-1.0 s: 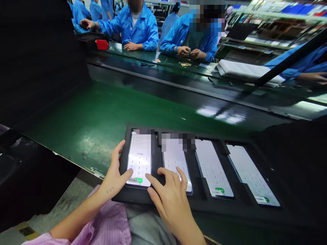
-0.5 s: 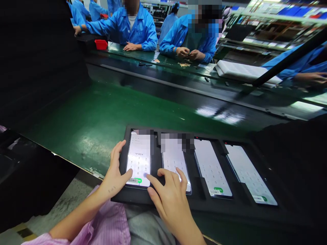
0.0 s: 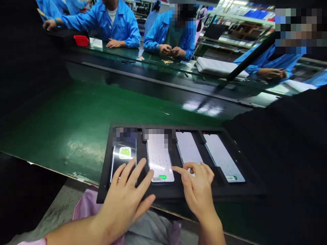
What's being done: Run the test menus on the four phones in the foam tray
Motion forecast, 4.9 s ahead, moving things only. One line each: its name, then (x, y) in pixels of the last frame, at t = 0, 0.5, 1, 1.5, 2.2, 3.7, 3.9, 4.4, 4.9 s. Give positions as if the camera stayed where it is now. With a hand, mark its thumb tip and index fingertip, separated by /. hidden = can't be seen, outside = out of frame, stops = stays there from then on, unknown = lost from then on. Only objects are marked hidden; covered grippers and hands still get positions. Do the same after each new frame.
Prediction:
left hand: (152, 192)/(153, 173) (162, 190)/(159, 171) (164, 188)/(158, 166) (162, 186)/(159, 170) (205, 198)/(194, 172) (206, 193)/(197, 171) (205, 194)/(194, 173) (230, 202)/(218, 177) (212, 189)/(201, 169)
right hand: (185, 175)/(173, 168) (184, 173)/(171, 171) (172, 174)/(162, 166) (182, 176)/(170, 171) (238, 177)/(213, 172) (224, 173)/(206, 169) (227, 174)/(207, 169) (272, 179)/(244, 171) (231, 174)/(209, 169)

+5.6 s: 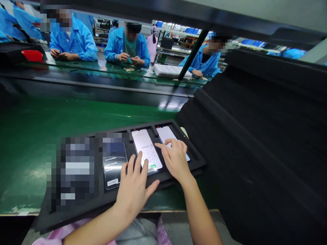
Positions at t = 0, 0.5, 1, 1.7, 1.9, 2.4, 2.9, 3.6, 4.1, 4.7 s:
left hand: (155, 176)/(147, 161) (153, 176)/(147, 161) (154, 176)/(146, 162) (166, 181)/(158, 162) (183, 179)/(174, 160) (182, 171)/(175, 154) (184, 171)/(177, 158) (183, 171)/(173, 154) (183, 171)/(176, 155) (185, 179)/(181, 162)
right hand: (164, 147)/(155, 145) (159, 150)/(152, 145) (167, 152)/(155, 155) (192, 149)/(177, 149) (200, 148)/(184, 150) (202, 150)/(185, 154) (195, 150)/(184, 155) (195, 151)/(182, 151) (197, 151)/(185, 154) (201, 152)/(186, 154)

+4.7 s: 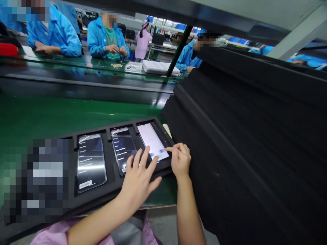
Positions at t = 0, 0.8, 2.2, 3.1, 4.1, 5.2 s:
left hand: (159, 174)/(157, 158) (18, 189)/(32, 178) (25, 184)/(20, 164) (26, 167)/(36, 157) (23, 170)/(36, 157) (30, 165)/(44, 157)
right hand: (176, 148)/(164, 150) (107, 164)/(102, 159) (163, 149)/(156, 147) (148, 133)/(144, 133) (91, 147)/(93, 144) (89, 150)/(92, 144)

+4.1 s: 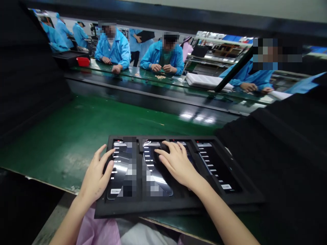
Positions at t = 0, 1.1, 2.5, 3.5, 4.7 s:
left hand: (111, 161)/(113, 151) (113, 158)/(116, 153) (111, 167)/(107, 151) (112, 176)/(109, 156) (109, 164)/(114, 156)
right hand: (161, 155)/(155, 151) (158, 158)/(154, 152) (238, 167)/(222, 161) (193, 194)/(182, 186) (172, 161)/(167, 156)

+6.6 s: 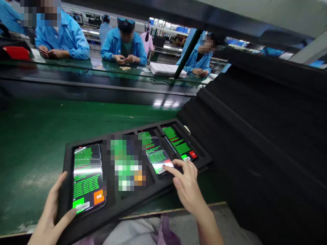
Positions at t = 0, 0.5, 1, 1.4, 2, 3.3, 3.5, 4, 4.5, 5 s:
left hand: (73, 199)/(64, 174) (64, 193)/(66, 173) (69, 187)/(81, 175) (68, 188)/(77, 172) (69, 187)/(70, 169) (75, 196)/(67, 173) (75, 196)/(68, 173) (60, 201)/(73, 183) (59, 211)/(77, 196) (57, 212)/(76, 190)
right hand: (174, 176)/(163, 168) (127, 199)/(123, 191) (137, 164)/(131, 159) (149, 154)/(143, 150) (183, 144)/(174, 142) (167, 175)/(155, 169) (142, 189)/(133, 180) (138, 173)/(131, 168) (137, 173)/(130, 170) (161, 166)/(151, 162)

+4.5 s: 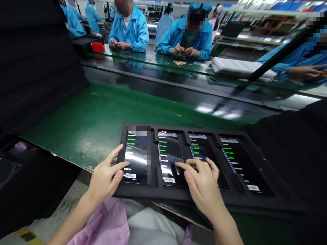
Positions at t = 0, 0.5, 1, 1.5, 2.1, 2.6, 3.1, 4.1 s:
left hand: (122, 170)/(128, 165) (118, 169)/(128, 160) (119, 165)/(128, 157) (119, 164)/(127, 157) (118, 163)/(129, 152) unknown
right hand: (187, 172)/(177, 165) (220, 178)/(203, 168) (224, 175)/(208, 168) (223, 171)/(208, 162) (272, 176)/(247, 172) (267, 170)/(243, 166) (248, 171)/(254, 160) (221, 161)/(241, 152)

